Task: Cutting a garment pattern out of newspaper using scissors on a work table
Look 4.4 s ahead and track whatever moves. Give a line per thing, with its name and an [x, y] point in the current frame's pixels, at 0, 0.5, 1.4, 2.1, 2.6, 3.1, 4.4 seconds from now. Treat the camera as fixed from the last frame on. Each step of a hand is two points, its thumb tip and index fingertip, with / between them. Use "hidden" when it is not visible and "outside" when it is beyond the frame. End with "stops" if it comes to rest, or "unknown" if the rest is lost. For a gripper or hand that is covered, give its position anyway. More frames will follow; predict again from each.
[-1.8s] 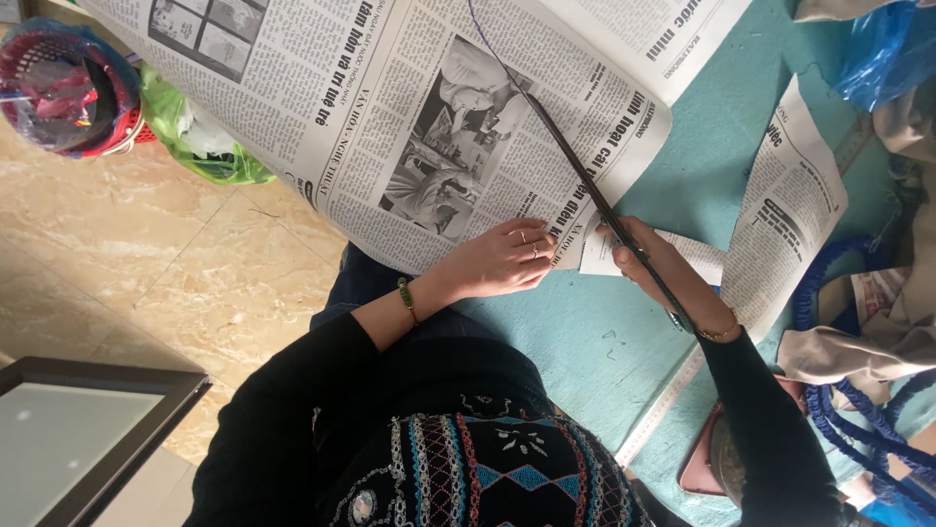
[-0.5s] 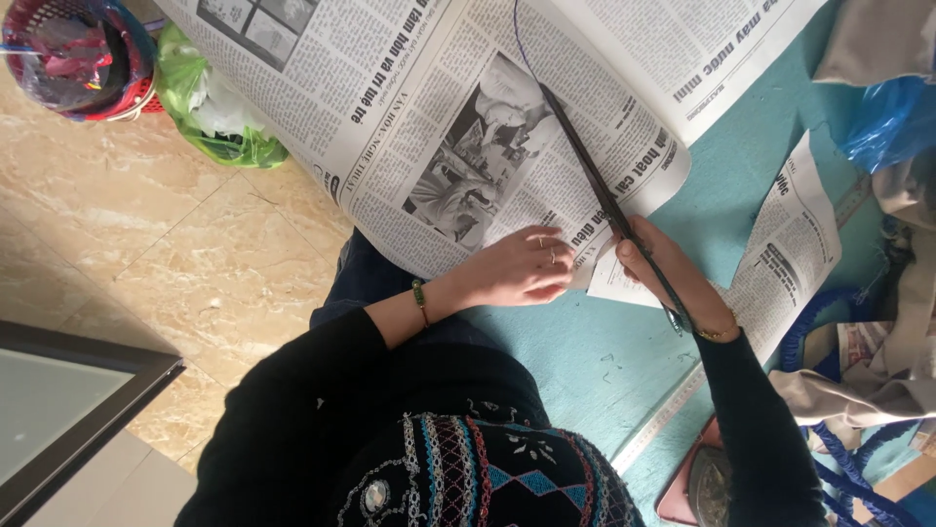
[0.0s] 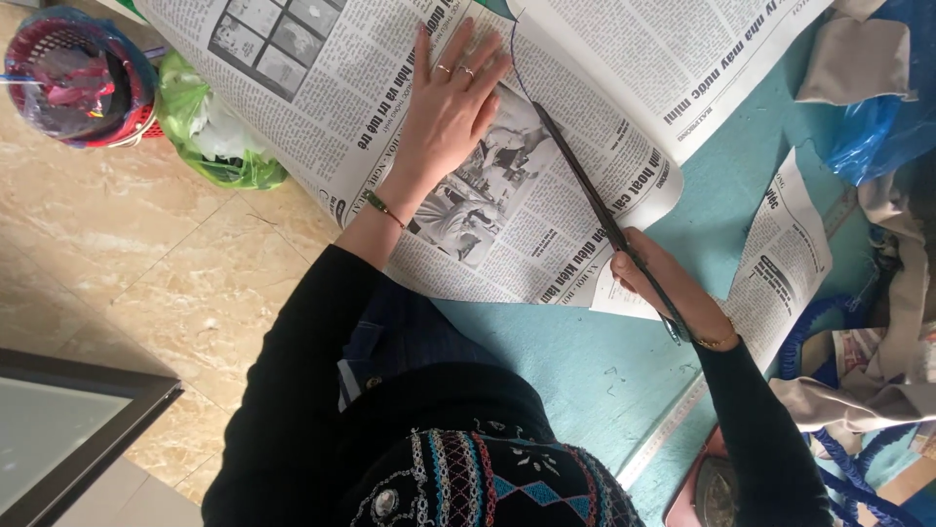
large black scissors: [611, 228] [607, 222] [602, 214] [600, 213] [601, 212] [598, 211] [591, 209]
left hand: [501, 91]/[512, 57] [501, 93]/[508, 61] [498, 90]/[507, 59] [498, 90]/[507, 59] [576, 213]/[593, 206] [595, 277]/[593, 223] [474, 259]/[466, 252]
right hand: [615, 256]/[613, 265] [610, 247]/[609, 257] [594, 234]/[600, 245] [593, 229]/[592, 237] [592, 222]/[581, 223] [603, 219]/[582, 227] [597, 215]/[576, 228]

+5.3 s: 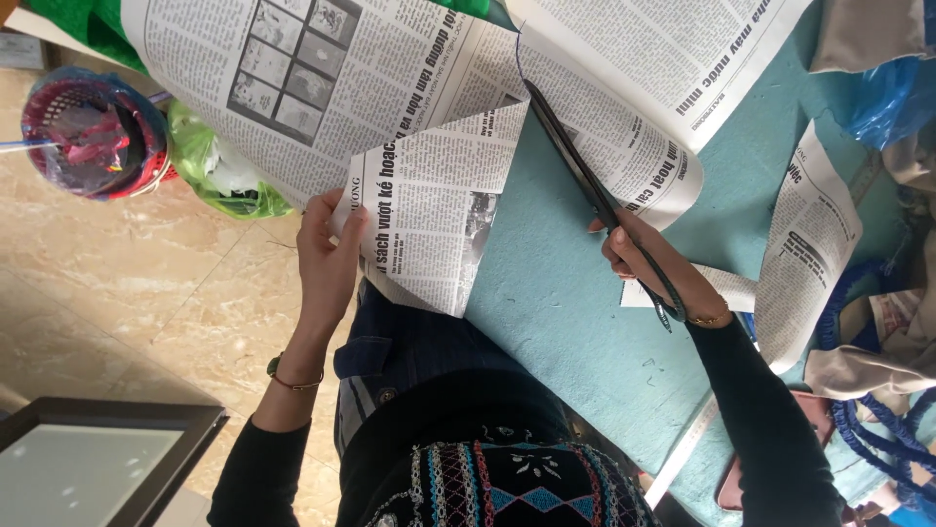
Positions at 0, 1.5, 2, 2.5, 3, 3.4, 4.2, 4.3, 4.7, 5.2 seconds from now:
large black scissors: [607, 215] [575, 212] [564, 209] [550, 215] [540, 217] [530, 215] [512, 212] [511, 215] [504, 208] [499, 208]
newspaper pattern piece: [373, 139] [352, 125] [342, 118] [333, 108] [324, 104] [316, 103] [301, 96] [302, 97] [297, 88] [295, 89]
left hand: [362, 210]/[355, 198] [312, 176]/[312, 175] [291, 139]/[289, 140] [276, 110]/[273, 111] [264, 98]/[261, 103] [257, 90]/[254, 96] [228, 35]/[219, 38] [227, 22]/[216, 26] outside outside
right hand: [613, 223]/[590, 230] [581, 223]/[553, 225] [568, 220]/[543, 224] [559, 225]/[530, 225] [547, 228]/[521, 228] [542, 224]/[511, 229] [523, 222]/[490, 223] [522, 223]/[489, 224] [508, 217]/[479, 220] [509, 217]/[478, 219]

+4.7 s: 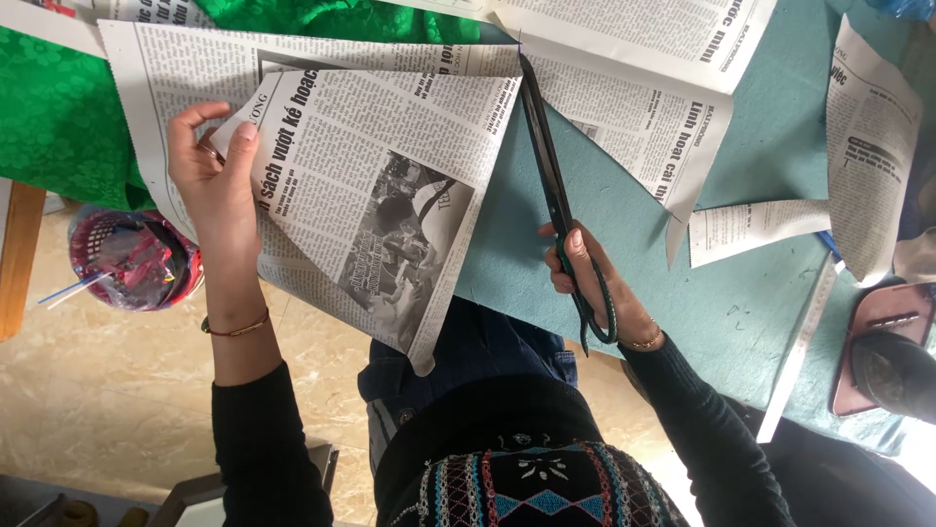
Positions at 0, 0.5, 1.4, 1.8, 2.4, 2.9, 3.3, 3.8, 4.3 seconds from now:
large black scissors: [562, 220] [556, 220] [551, 220] [543, 217] [543, 215] [541, 212] [540, 212] [538, 210] [593, 244]
left hand: [248, 124]/[223, 113] [250, 124]/[221, 113] [248, 124]/[218, 115] [245, 122]/[215, 114] [245, 120]/[216, 112] [248, 119]/[219, 113] [249, 120]/[221, 112] [251, 121]/[222, 113] [302, 164]/[273, 154]
right hand: [572, 231]/[538, 236] [571, 228]/[536, 234] [564, 227]/[534, 232] [556, 222]/[523, 226] [553, 222]/[523, 225] [550, 220]/[518, 223] [551, 218]/[518, 223] [554, 216]/[517, 223] [572, 288]/[610, 244]

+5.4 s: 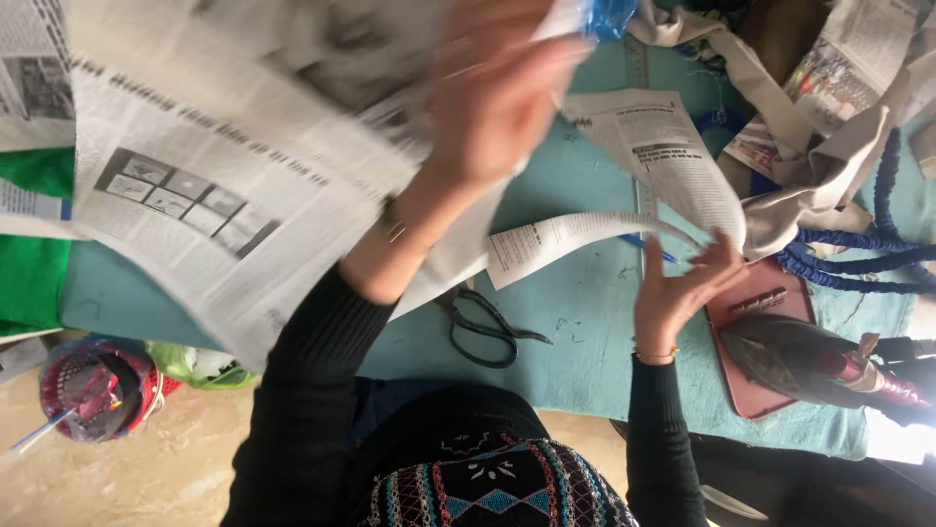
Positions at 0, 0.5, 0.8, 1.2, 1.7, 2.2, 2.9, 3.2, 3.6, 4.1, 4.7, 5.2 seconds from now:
large black scissors: [475, 319] [475, 319] [475, 319] [475, 319] [475, 319] [475, 319] [475, 319] [475, 319] [475, 319] [554, 319] [666, 257] [652, 261]
newspaper pattern piece: [278, 146] [531, 94] [510, 122] [502, 150] [502, 150] [502, 150] [502, 150] [502, 150] [502, 150] [502, 150] [494, 167] [342, 183]
newspaper scraps: [665, 161] [705, 218] [777, 226] [477, 203] [287, 338] [208, 363] [112, 486] [29, 453] hidden hidden hidden hidden
left hand: [543, 69]/[581, 42] [761, 99]/[828, 65] [600, 187]/[594, 125] [361, 260]/[397, 213] [251, 344]/[264, 335] [164, 371]/[192, 328] [107, 443]/[118, 437] [26, 477]/[48, 478] [151, 389]/[138, 395] [342, 277]/[331, 248] [394, 258]/[392, 261] [204, 162]/[198, 170]
right hand: [649, 233]/[717, 232] [722, 250]/[725, 242] [818, 252]/[864, 230] [435, 286]/[458, 275] [233, 373]/[213, 340] [176, 390]/[178, 357] [199, 430]/[204, 370] [239, 424]/[245, 367] [469, 341]/[487, 316] [542, 325]/[580, 307] [651, 282]/[690, 283] [570, 237]/[600, 219]

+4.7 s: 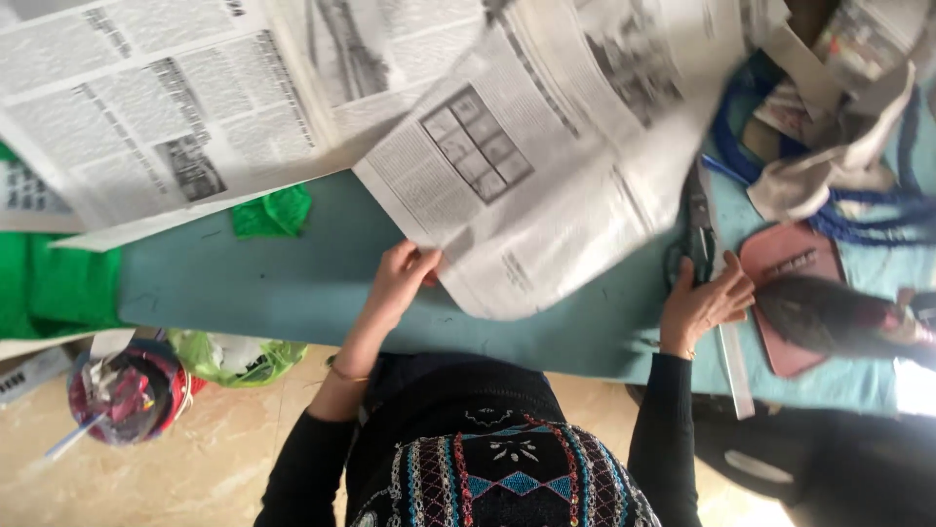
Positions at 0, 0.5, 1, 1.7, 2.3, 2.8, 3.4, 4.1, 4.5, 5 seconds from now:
newspaper pattern piece: [556, 154] [486, 172] stops
large black-and-white newspaper sheet: [263, 88] [263, 88] [263, 88] [265, 33] [139, 82] [263, 163] [319, 165] [289, 225] [418, 167] [451, 150]
left hand: [435, 250]/[430, 253] [243, 164]/[233, 173] [312, 160]/[323, 159] [214, 99]/[226, 116] outside [267, 321]/[256, 307] [267, 329]/[241, 316] [245, 375]/[209, 374] [497, 303]/[484, 290] [528, 323]/[539, 267]
right hand: [682, 260]/[722, 258] [613, 219]/[643, 200] [586, 234]/[606, 210] [561, 231]/[574, 209] [564, 166]/[517, 106] [544, 181]/[564, 153] [416, 282]/[409, 236] [317, 187]/[304, 140] [461, 139]/[428, 116] [625, 262]/[575, 225]

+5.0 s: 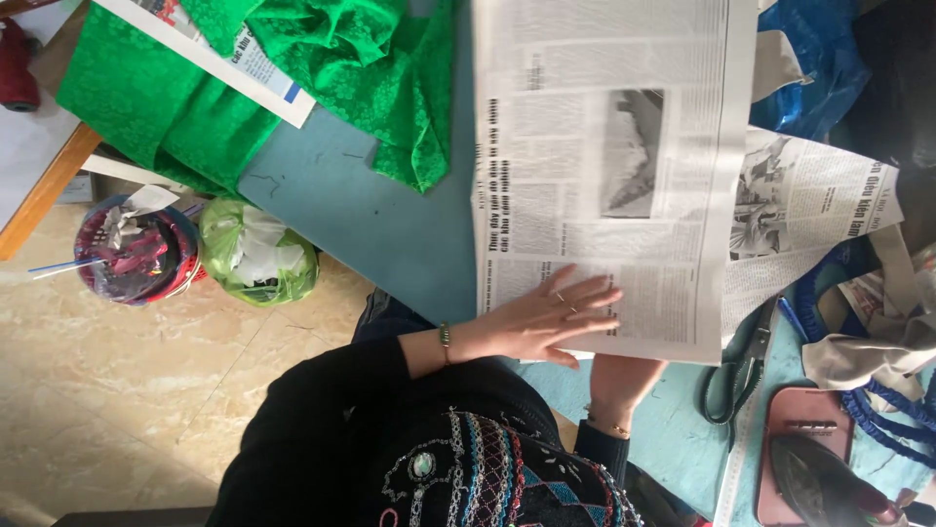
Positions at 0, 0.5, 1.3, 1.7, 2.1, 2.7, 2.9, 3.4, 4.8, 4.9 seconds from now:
large black-and-white newspaper sheet: [607, 183] [588, 166] [521, 127] [528, 127] [535, 125] [679, 148] [743, 197] [694, 243] [838, 219] [814, 233]
folded newspaper with colour front page: [219, 44] [219, 44] [219, 44] [219, 44] outside hidden [456, 59] [555, 163] [599, 239] [593, 242]
left hand: [574, 362]/[619, 316] [513, 213]/[495, 157] [374, 117]/[353, 89] [141, 13]/[110, 9] outside outside [353, 46]/[385, 43] [480, 163]/[482, 162] [518, 256]/[528, 263] [518, 254]/[528, 261]
right hand: [697, 348]/[659, 296] [700, 303]/[699, 281] [640, 276]/[688, 271] [629, 199]/[655, 188] [614, 179]/[642, 179] [725, 234]/[732, 232] [742, 296]/[760, 285] [683, 328]/[704, 326] [726, 281]/[763, 260] [708, 303]/[737, 276]

